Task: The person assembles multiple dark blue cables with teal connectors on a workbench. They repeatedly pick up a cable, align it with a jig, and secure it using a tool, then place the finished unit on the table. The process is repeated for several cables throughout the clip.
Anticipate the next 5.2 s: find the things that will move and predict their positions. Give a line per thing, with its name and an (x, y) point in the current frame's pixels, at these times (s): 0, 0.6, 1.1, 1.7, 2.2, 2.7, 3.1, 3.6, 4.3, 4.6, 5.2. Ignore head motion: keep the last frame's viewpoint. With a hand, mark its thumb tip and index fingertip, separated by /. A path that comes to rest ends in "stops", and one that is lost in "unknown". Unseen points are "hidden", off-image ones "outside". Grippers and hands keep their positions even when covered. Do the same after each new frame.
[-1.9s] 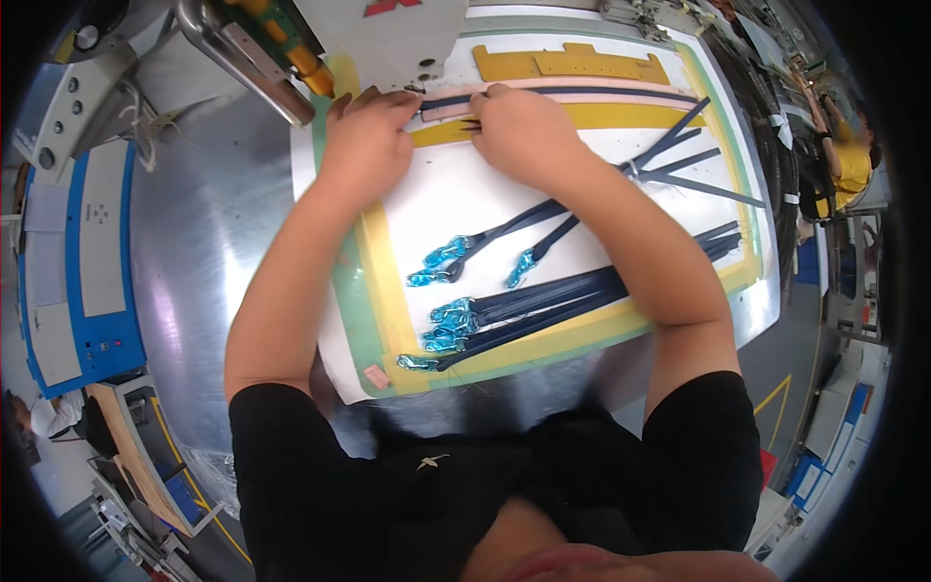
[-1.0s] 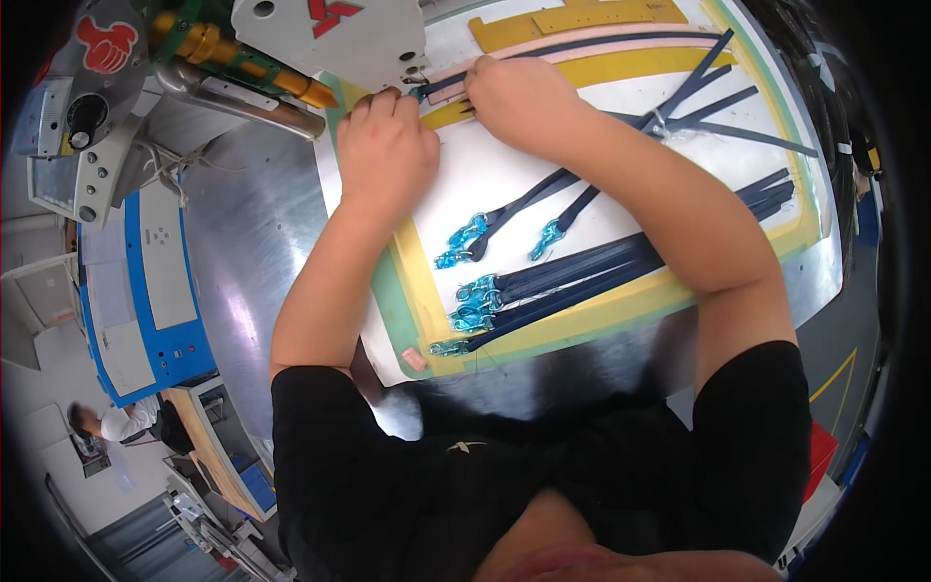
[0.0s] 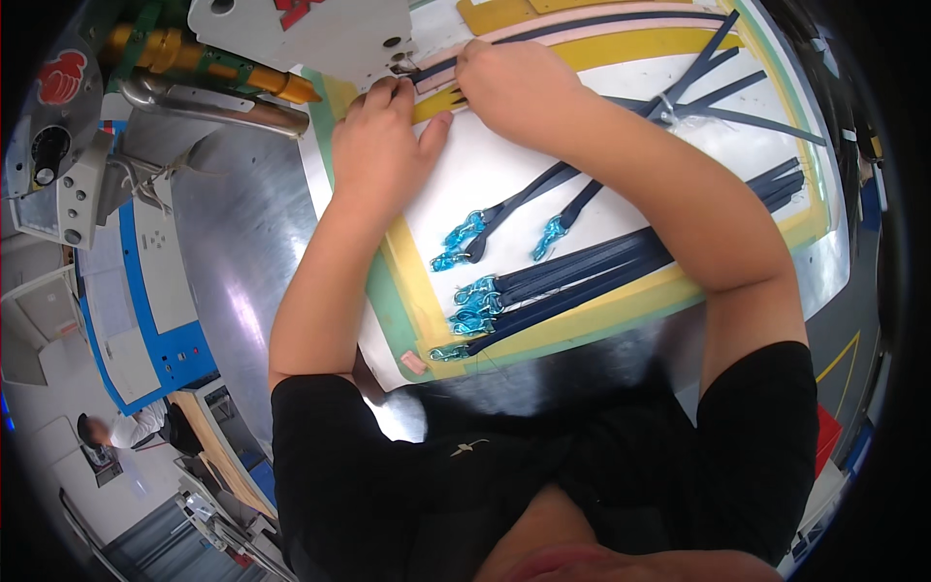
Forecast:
dark blue strap with teal clasp: (550, 29) (549, 29) (560, 28) (567, 28) (560, 29) (535, 33) (527, 34) (522, 35) (516, 36) (510, 38) (495, 38)
black and green thread snips: (460, 96) (462, 95) (466, 94) (514, 69) (506, 75) hidden hidden hidden hidden hidden (646, 36)
left hand: (440, 116)/(402, 84) (441, 116)/(403, 84) (451, 111)/(411, 84) (453, 105)/(420, 93) (449, 108)/(423, 84) (458, 109)/(416, 87) (482, 101)/(432, 73) (535, 90)/(484, 60) (519, 91)/(455, 67) (518, 94)/(463, 58) (565, 59)/(535, 39)
right hand: (480, 88)/(479, 82) (483, 86)/(481, 86) (481, 85)/(484, 80) (523, 64)/(495, 50) (523, 66)/(494, 53) (610, 37)/(575, 25) (590, 39)/(570, 33) (588, 44)/(554, 32) (691, 29)/(659, 14) (687, 32)/(660, 17) (665, 34)/(653, 27)

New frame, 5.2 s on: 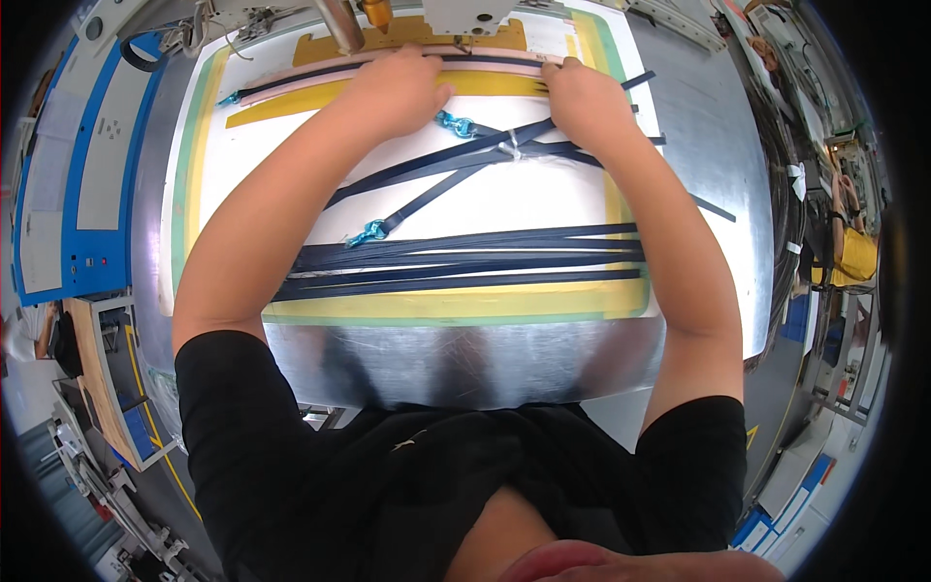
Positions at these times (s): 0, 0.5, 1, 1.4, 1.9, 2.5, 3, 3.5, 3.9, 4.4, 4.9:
dark blue strap with teal clasp: (396, 58) (399, 60) (387, 62) (385, 61) (394, 60) (397, 61) (398, 61) (396, 60) (440, 61) (543, 64) (603, 75)
tied bundle of dark blue straps: (489, 147) (489, 147) (489, 147) (489, 147) (489, 147) (489, 147) (489, 147) (489, 147) (500, 142) (502, 139) (544, 144)
black and green thread snips: (544, 87) (532, 86) (552, 89) (547, 90) (540, 91) (562, 76) (548, 67) hidden hidden hidden hidden
left hand: (447, 89)/(434, 67) (481, 87)/(469, 59) (494, 95)/(475, 60) (503, 98)/(481, 59) (382, 83)/(367, 63) (288, 104)/(270, 84) (287, 101)/(273, 81) (286, 101)/(272, 82) (336, 102)/(322, 73) (398, 111)/(394, 75) (475, 105)/(466, 56)
right hand: (564, 88)/(558, 82) (552, 88)/(547, 82) (564, 92)/(546, 71) (553, 94)/(539, 70) (547, 97)/(539, 73) (563, 90)/(557, 64) (547, 75)/(545, 54) (551, 141)/(539, 102) (533, 154)/(534, 126) (530, 153)/(529, 129) (522, 52)/(527, 49)

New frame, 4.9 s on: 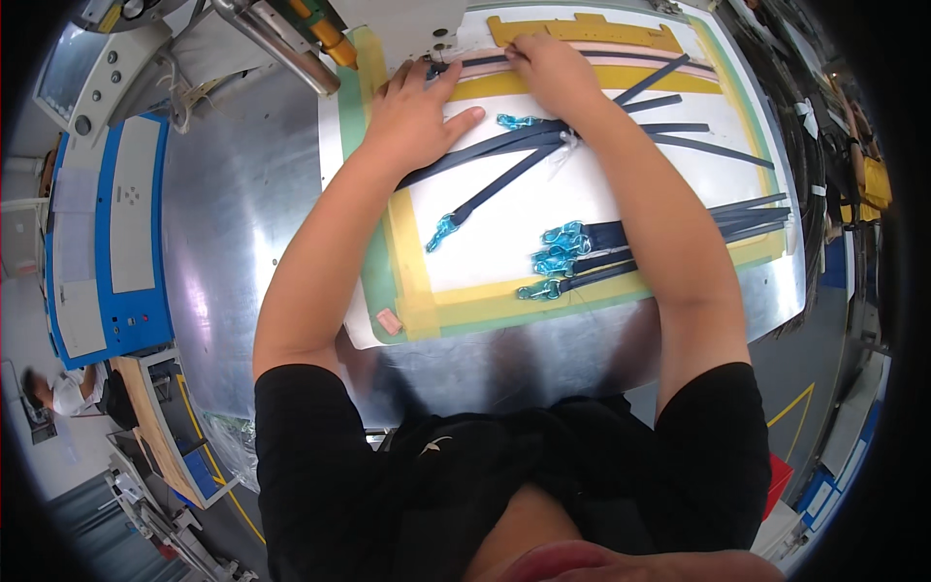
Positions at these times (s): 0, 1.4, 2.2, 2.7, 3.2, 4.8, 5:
left hand: (472, 111)/(453, 65) (455, 104)/(431, 69) (458, 101)/(432, 65) (463, 100)/(436, 66) (466, 99)/(437, 69) (518, 89)/(484, 65) (532, 86)/(500, 58)
right hand: (505, 49)/(510, 44) (511, 69)/(492, 59) (508, 70)/(498, 60) (516, 75)/(495, 64) (515, 75)/(494, 62) (626, 67)/(602, 58) (623, 68)/(599, 59)

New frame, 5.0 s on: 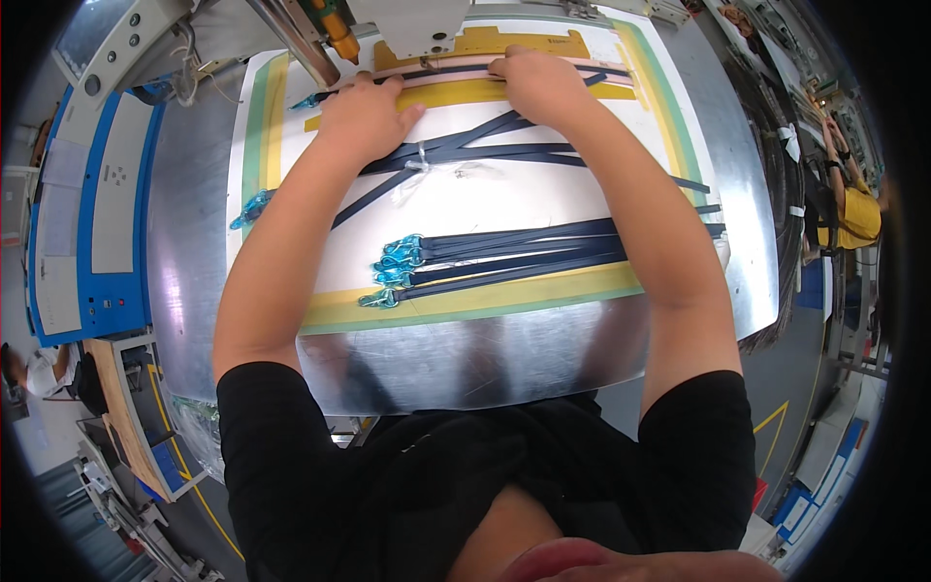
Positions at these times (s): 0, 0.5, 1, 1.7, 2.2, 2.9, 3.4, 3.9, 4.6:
dark blue strap with teal clasp: (468, 68) (468, 67) (466, 69) (460, 69) (461, 69) (481, 69) (480, 67) (426, 72) (406, 160)
black and green thread snips: hidden hidden hidden (608, 83) (604, 83) (642, 107) (658, 118) (647, 111) (649, 106)
left hand: (416, 106)/(394, 80) (470, 99)/(441, 80) (483, 99)/(454, 75) (508, 100)/(476, 71) (559, 98)/(529, 70) (586, 104)/(564, 68) (543, 100)/(515, 69) (307, 89)/(291, 97) (227, 285)/(242, 320)
right hand: (519, 80)/(497, 73) (521, 83)/(498, 75) (599, 81)/(574, 70) (626, 86)/(602, 75) (618, 87)/(597, 75) (642, 112)/(618, 92) (651, 115)/(636, 103) (651, 116)/(638, 102) (648, 114)/(639, 89)

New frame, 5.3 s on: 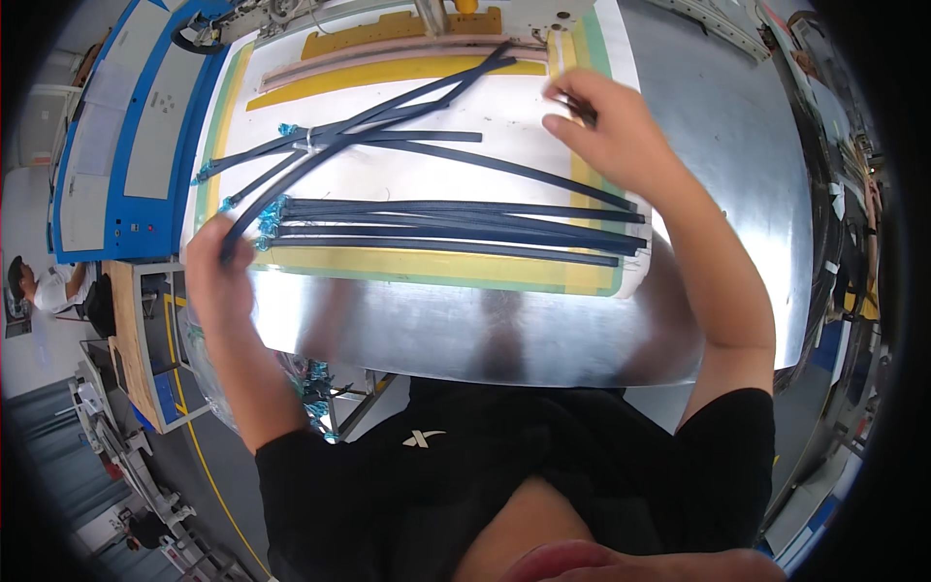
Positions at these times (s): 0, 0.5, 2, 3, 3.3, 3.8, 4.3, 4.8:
dark blue strap with teal clasp: (337, 144) (612, 207) (648, 218) (667, 221) (672, 231) (689, 238) (706, 249) (717, 261)
black and green thread snips: (579, 108) (671, 243) (659, 250) (714, 240) (741, 237) (785, 238) (796, 252) (812, 259)
left hand: (211, 229)/(232, 242) (514, 307)/(531, 287) (486, 338)/(503, 320) (457, 350)/(480, 345) (451, 350)/(475, 347) (436, 340)/(462, 341) stops
right hand: (552, 116)/(555, 110) (655, 216)/(625, 195) (637, 221)/(616, 208) (693, 202)/(676, 188) (729, 199)/(711, 180) (778, 195)/(767, 178) (805, 211)/(789, 190) (827, 229)/(813, 208)

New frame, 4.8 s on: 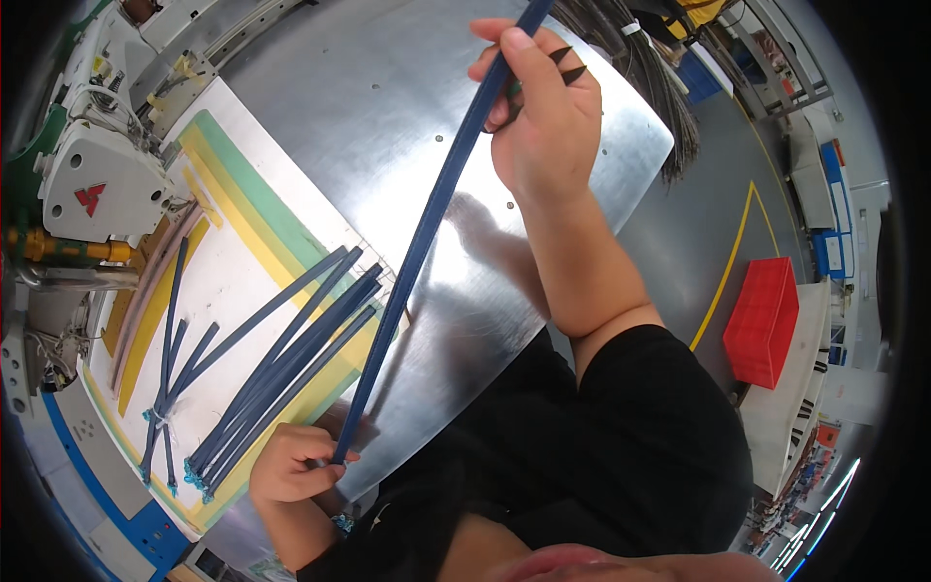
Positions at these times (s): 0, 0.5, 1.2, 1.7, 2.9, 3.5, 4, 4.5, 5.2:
dark blue strap with teal clasp: (433, 218) (435, 221) (237, 383) (257, 388) hidden hidden hidden hidden hidden
loose pile of dark blue straps: (281, 371) (281, 371) (281, 371) (281, 371) (296, 358) (279, 369) (275, 374) (272, 383) (272, 383)
dark blue strap with teal clasp: hidden hidden hidden hidden (209, 315) (208, 320) (180, 328) (143, 373) (183, 244)
black and green thread snips: (538, 80) (573, 64) (443, 143) (386, 227) hidden hidden hidden hidden hidden
left hand: (337, 472)/(350, 460) (316, 469)/(324, 454) (181, 480)/(178, 471) (182, 465)/(177, 458) (169, 430)/(149, 418) (168, 420)/(160, 414) (126, 468)/(133, 463) (191, 482)/(194, 476) (167, 310)/(166, 308)
right hand: (517, 31)/(480, 35) (567, 19)/(537, 12) (402, 165)/(426, 174) (368, 250)/(391, 231) (331, 348)/(302, 318) (294, 374)/(268, 345) (282, 390)/(260, 361) (221, 356)/(187, 329) (231, 179)/(228, 158)

